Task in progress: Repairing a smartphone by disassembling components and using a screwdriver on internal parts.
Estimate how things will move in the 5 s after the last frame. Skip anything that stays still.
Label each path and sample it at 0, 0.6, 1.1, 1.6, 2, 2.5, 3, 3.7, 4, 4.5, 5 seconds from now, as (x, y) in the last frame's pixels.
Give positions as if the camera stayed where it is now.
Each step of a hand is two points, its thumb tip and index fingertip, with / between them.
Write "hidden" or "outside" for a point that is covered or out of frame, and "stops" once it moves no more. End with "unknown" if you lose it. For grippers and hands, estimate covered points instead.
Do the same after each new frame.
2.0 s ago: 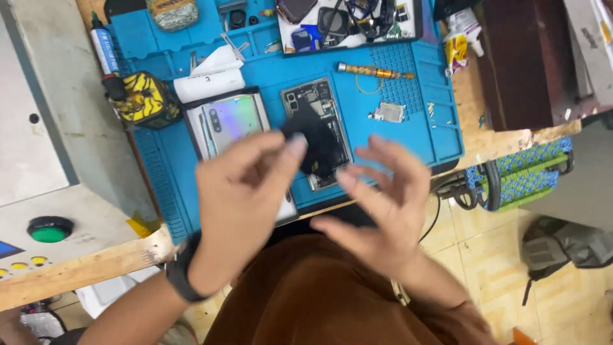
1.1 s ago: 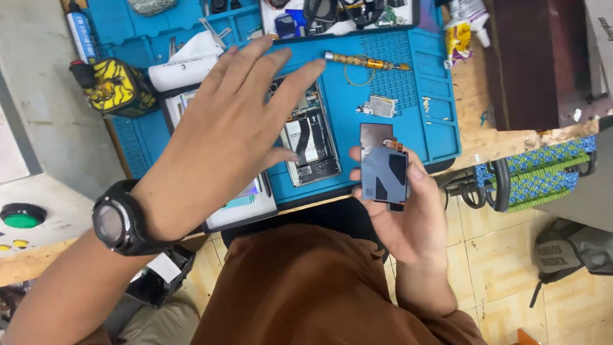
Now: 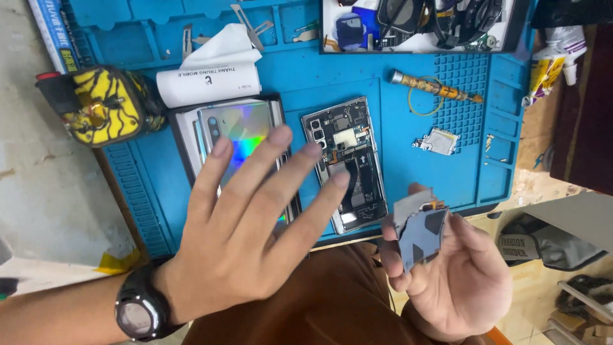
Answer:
black wireless charging coil sheet: (420, 228) (361, 175) (351, 175) stops
left hand: (326, 190)/(341, 174) (312, 209)/(314, 178) (301, 203)/(320, 170) (300, 199)/(319, 169) (303, 200)/(318, 166) (299, 199)/(319, 162) (303, 197)/(321, 165) (305, 200)/(322, 163) (302, 200)/(322, 166) (305, 204)/(324, 167) (317, 228)/(332, 189)
right hand: (459, 221)/(412, 191) (342, 192)/(357, 171) (325, 198)/(345, 174) (325, 194)/(342, 171) (325, 193)/(342, 170) (321, 194)/(342, 169) (322, 199)/(339, 175) (328, 199)/(337, 175) (339, 195)/(338, 174) (337, 194)/(341, 174) (339, 200)/(342, 176)

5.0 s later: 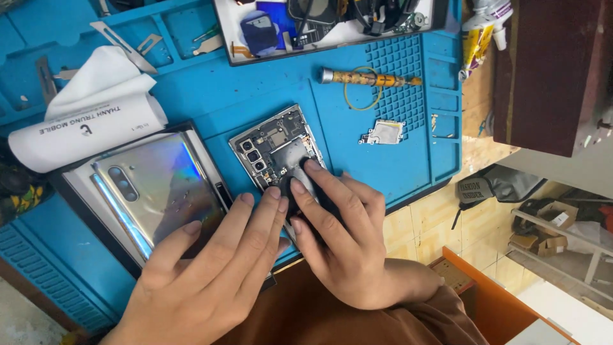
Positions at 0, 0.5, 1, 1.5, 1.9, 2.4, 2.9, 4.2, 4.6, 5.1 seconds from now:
small silver metal shield plate: (384, 132) (384, 132) (390, 124) (304, 149) (297, 142) (300, 142) (301, 142) (293, 142) (293, 142) (288, 142)
left hand: (277, 253)/(285, 206) (278, 245)/(286, 198) (276, 248)/(296, 195) (302, 254)/(299, 189) (288, 245)/(293, 187) (291, 244)/(292, 189) (305, 246)/(293, 192) (302, 240)/(294, 180) (305, 239)/(299, 179) (302, 243)/(298, 181)
right hand: (296, 216)/(294, 188) (394, 142)/(395, 122) (399, 127)/(397, 107) (313, 158)/(298, 139) (315, 153)/(292, 141) (303, 151)/(298, 141) (303, 149)/(298, 140) (302, 148)/(285, 140) (299, 145)/(285, 138) (303, 147)/(287, 138)

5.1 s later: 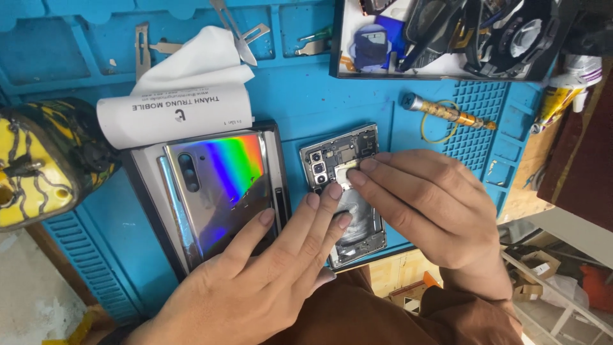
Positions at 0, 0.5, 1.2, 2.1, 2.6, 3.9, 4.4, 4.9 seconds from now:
small silver metal shield plate: (349, 173) (352, 173) (352, 175) (351, 174) (350, 176) (354, 176) (365, 174) hidden
left hand: (337, 277)/(348, 214) (340, 281)/(351, 214) (321, 283)/(343, 227) (339, 281)/(347, 216) (327, 287)/(340, 221) (331, 280)/(340, 229) (357, 273)/(358, 224) (406, 234)/(377, 193)
right hand: (368, 186)/(355, 173) (369, 188)/(359, 172) (381, 186)/(353, 177) (369, 188)/(345, 176) (362, 185)/(342, 176) (363, 184)/(350, 178) (391, 203)/(378, 178) (420, 211)/(401, 193)

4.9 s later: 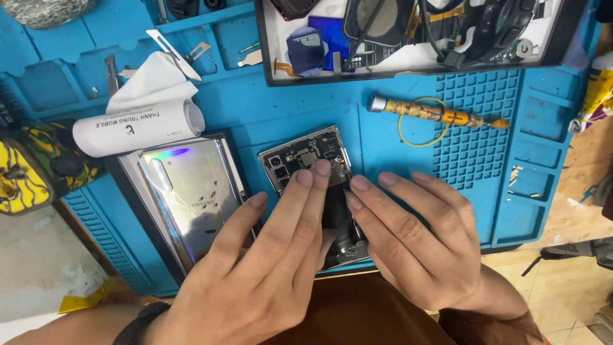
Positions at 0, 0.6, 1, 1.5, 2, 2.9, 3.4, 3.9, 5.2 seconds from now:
small silver metal shield plate: hidden hidden hidden hidden (314, 176) (316, 182) (319, 183) (322, 185) (279, 199)
left hand: (341, 246)/(323, 198) (340, 240)/(335, 178) (325, 243)/(331, 183) (322, 251)/(329, 180) (316, 250)/(312, 198) (293, 259)/(296, 212) (292, 275)/(318, 230) (307, 250)/(304, 224) (272, 293)/(270, 236)
right hand: (367, 222)/(352, 200) (362, 219)/(341, 196) (359, 220)/(339, 204) (356, 212)/(353, 220) (340, 203)/(312, 183) (323, 202)/(298, 192) (308, 206)/(301, 193) (311, 200)/(303, 190) (319, 209)/(289, 187)

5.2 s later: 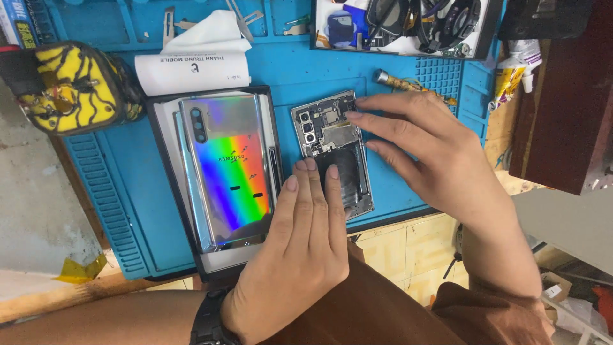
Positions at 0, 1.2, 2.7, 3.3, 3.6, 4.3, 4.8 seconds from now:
small silver metal shield plate: (340, 136) (340, 121) (339, 119) (336, 118) (335, 119) (334, 115) (339, 116)
left hand: (337, 212)/(332, 167) (354, 204)/(328, 154) (352, 198)/(324, 154) (351, 186)/(325, 145) (354, 185)/(326, 146) (366, 175)/(333, 138) (374, 170)/(341, 138)
right hand: (371, 142)/(354, 121) (384, 122)/(349, 131) (351, 134)/(341, 115) (355, 133)/(339, 117) (358, 131)/(338, 117) (353, 128)/(339, 115) (367, 128)/(351, 112)

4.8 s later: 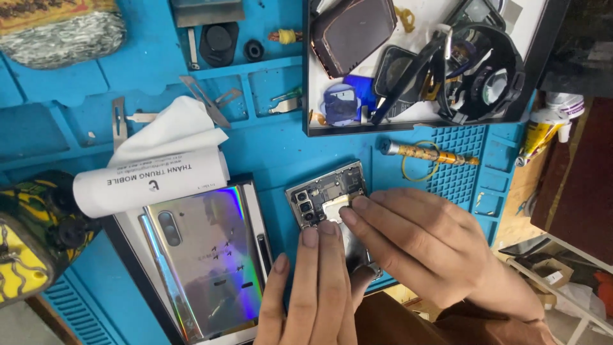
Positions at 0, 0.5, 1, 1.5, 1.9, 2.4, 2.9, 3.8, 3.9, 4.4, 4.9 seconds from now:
small silver metal shield plate: (336, 209) (338, 209) (340, 205) (341, 208) (341, 231) stops
orange precision screwdriver: (430, 154) (430, 154) (430, 154) (430, 154) (430, 154) (430, 154) (423, 159) (206, 214) (199, 210) (352, 267) outside
left hand: (377, 275)/(338, 232) (381, 266)/(338, 224) (382, 267)/(352, 222) (390, 267)/(344, 218) (395, 307)/(341, 254) (426, 322)/(375, 280) (416, 303)/(359, 286) (358, 335)/(335, 331) (358, 328)/(333, 332) outside outside
right hand: (370, 240)/(349, 215) (373, 235)/(356, 211) (383, 228)/(361, 204) (381, 217)/(359, 204) outside outside (475, 206)/(474, 181) outside outside/(208, 334) unknown

